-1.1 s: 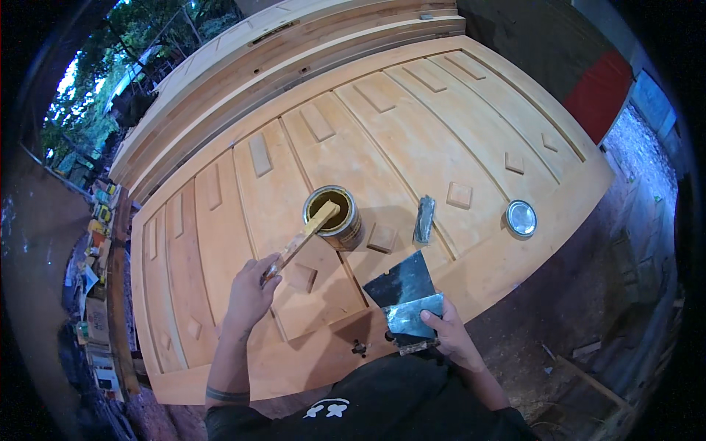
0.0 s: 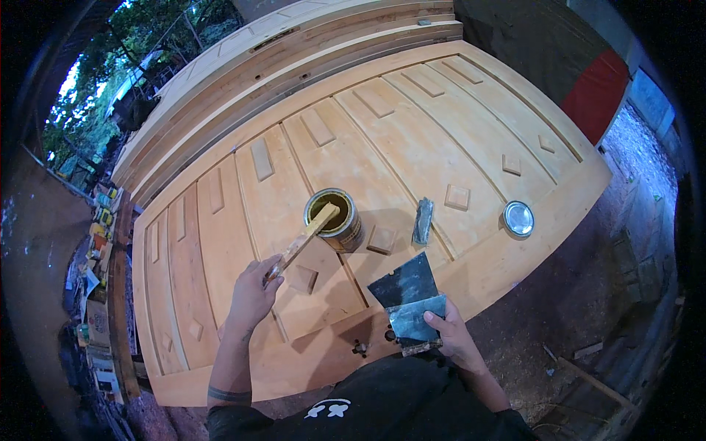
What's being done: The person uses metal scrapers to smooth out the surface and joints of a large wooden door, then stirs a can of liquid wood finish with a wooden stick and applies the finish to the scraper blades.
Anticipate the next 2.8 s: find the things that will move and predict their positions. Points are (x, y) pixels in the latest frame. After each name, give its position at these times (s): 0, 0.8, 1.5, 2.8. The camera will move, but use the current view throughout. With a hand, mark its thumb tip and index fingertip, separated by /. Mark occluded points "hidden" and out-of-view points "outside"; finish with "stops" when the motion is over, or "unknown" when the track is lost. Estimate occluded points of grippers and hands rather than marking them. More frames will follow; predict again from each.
wooden stirring stick: (300, 244) (290, 275) (263, 251) (280, 262)
bunch of metal scraper blades: (410, 302) (409, 299) (368, 224) (373, 278)
left hand: (280, 280)/(278, 258) (283, 275)/(290, 283) (255, 254)/(256, 269) (247, 286)/(255, 264)
right hand: (426, 312)/(423, 298) (425, 308)/(422, 292) (378, 220)/(370, 198) (394, 273)/(369, 238)

